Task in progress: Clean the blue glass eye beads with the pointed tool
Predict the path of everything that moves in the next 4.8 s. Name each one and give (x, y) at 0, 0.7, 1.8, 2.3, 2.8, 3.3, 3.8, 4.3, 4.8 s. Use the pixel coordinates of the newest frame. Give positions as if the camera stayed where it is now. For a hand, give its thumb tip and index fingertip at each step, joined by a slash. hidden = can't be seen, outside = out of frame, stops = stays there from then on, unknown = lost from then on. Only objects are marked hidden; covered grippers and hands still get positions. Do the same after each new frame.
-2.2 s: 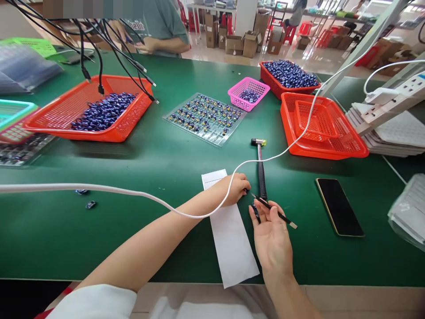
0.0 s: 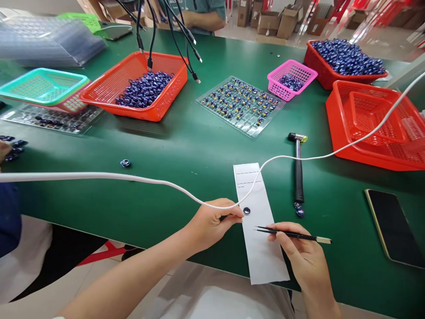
black pointed tweezers: (294, 235) (287, 241) (301, 225) (274, 188) (274, 191) (274, 191) (275, 191) (304, 218) (299, 225)
blue glass eye bead: (241, 215) (246, 225) hidden hidden hidden hidden hidden (242, 203) (251, 206)
left hand: (240, 217)/(245, 220) (243, 230)/(252, 222) (233, 212)/(237, 210) (239, 202)/(247, 202) (238, 204)/(243, 205) (235, 203)/(242, 207) (234, 204)/(244, 208) (245, 209)/(244, 204) (253, 211)/(252, 207)
right hand: (279, 232)/(275, 227) (270, 239)/(265, 230) (282, 223)/(278, 217) (265, 185)/(265, 187) (263, 188)/(263, 190) (263, 188)/(263, 189) (265, 188)/(265, 189) (287, 212)/(283, 210) (280, 219)/(279, 212)

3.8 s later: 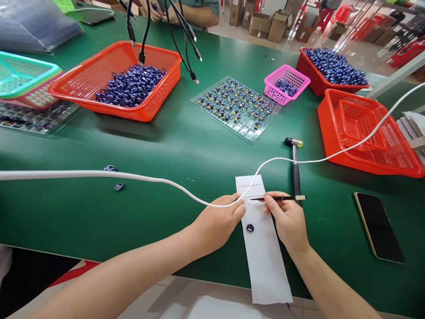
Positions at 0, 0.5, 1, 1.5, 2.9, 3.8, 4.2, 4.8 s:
black pointed tweezers: (277, 198) (308, 227) (302, 233) (296, 231) (299, 235) (291, 230) (333, 238) (337, 224)
blue glass eye bead: hidden (245, 212) (253, 214) (253, 214) (252, 214) (253, 215) (253, 213) hidden
left hand: (236, 213)/(246, 216) (248, 218)/(247, 213) (255, 219)/(254, 215) (254, 218)/(253, 215) (252, 218)/(254, 215) (253, 219)/(254, 216) (254, 217)/(255, 215) (294, 228)/(295, 227)
right hand: (267, 196)/(266, 196) (292, 222)/(286, 218) (283, 227)/(281, 220) (278, 225)/(275, 219) (279, 230)/(277, 220) (276, 226)/(272, 220) (314, 229)/(309, 223) (324, 218)/(317, 215)

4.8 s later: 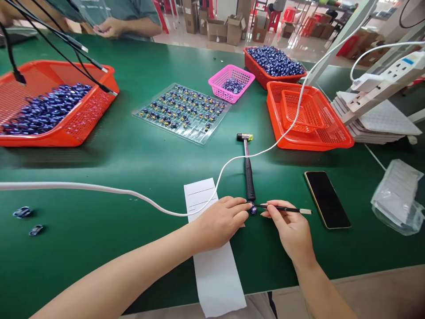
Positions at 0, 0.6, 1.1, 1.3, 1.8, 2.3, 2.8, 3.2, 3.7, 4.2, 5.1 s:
black pointed tweezers: (282, 208) (284, 208) (284, 209) (284, 210) (284, 209) (284, 210) (285, 206) (292, 207) (289, 209) (282, 229) (272, 234)
left hand: (245, 223)/(247, 221) (244, 221)/(243, 221) (245, 218)/(254, 209) (244, 218)/(255, 208) (244, 219)/(254, 210) (244, 219)/(253, 210) (242, 220)/(254, 210) (236, 213)/(245, 207) (237, 218)/(239, 212) (230, 226)/(235, 220) (230, 229)/(235, 221)
right hand: (269, 205)/(267, 203) (270, 205)/(267, 203) (270, 207)/(267, 204) (270, 207)/(267, 205) (270, 207)/(267, 205) (269, 207)/(267, 205) (275, 204)/(272, 203) (284, 203)/(280, 200) (279, 207)/(276, 203) (267, 224)/(264, 221) (256, 231)/(252, 224)

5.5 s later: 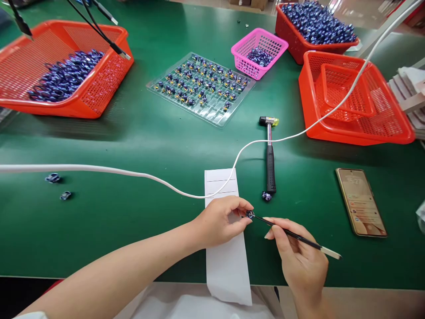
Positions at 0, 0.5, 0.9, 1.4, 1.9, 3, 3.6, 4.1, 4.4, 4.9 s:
black pointed tweezers: (297, 237) (297, 238) (294, 242) (282, 264) (292, 259) (293, 254) (292, 254) (295, 251) (294, 249) (306, 241)
right hand: (275, 229)/(272, 220) (275, 229)/(271, 220) (272, 234)/(269, 225) (268, 246)/(261, 237) (269, 241)/(267, 231) (269, 239)/(268, 231) (269, 239)/(268, 231) (270, 238)/(270, 231) (270, 237)/(269, 231) (293, 230)/(289, 219)

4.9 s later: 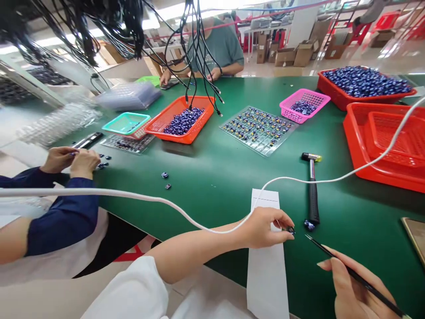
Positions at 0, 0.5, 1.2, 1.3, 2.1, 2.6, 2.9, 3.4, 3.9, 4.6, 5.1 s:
black pointed tweezers: (355, 276) (358, 281) (351, 273) (345, 268) (385, 265) (389, 270) (389, 272) (389, 273) (391, 274) (388, 272) (394, 276)
blue glass eye bead: hidden (258, 240) (259, 241) (257, 240) hidden hidden (284, 248) stops
blue glass eye bead: (290, 230) (189, 188) (178, 180) stops
blue glass eye bead: (307, 224) (307, 224) (307, 224) (307, 224) hidden hidden hidden (312, 229) (312, 228) (313, 233) (318, 233)
blue glass eye bead: hidden hidden hidden hidden hidden hidden hidden (308, 228) (310, 239) stops
left hand: (293, 240)/(293, 230) (191, 188)/(191, 185) (256, 244)/(261, 242) (256, 242)/(260, 243) (310, 235)/(314, 228) (307, 230)/(316, 228) (306, 231)/(311, 233) (303, 230)/(313, 231) (303, 222)/(310, 225) (312, 236)/(313, 234) (309, 233)/(315, 239)
right hand: (338, 257)/(335, 251) (331, 261)/(328, 253) (324, 255)/(323, 249) (325, 256)/(323, 249) (362, 249)/(359, 246) (361, 253)/(360, 248) (361, 254)/(360, 249) (360, 256)/(358, 250) (359, 255)/(357, 249) (358, 254)/(355, 249) (363, 257)/(360, 251)

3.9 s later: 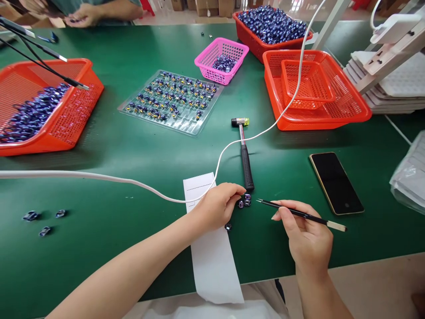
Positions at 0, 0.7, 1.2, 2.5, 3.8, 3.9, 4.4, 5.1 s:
black pointed tweezers: (302, 214) (300, 214) (304, 214) (287, 207) (289, 207) (290, 207) (301, 209) (287, 230)
left hand: (239, 195)/(246, 195) (249, 205)/(250, 201) (245, 204)/(252, 206) (249, 203)/(251, 202) (247, 202)/(250, 201) (248, 202)/(251, 202) (239, 196)/(247, 193) (228, 233)/(231, 226)
right hand: (282, 208)/(280, 203) (280, 208)/(279, 203) (284, 208)/(283, 203) (271, 204)/(269, 202) (272, 203)/(271, 202) (273, 203)/(272, 202) (285, 203)/(284, 199) (268, 221)/(266, 218)

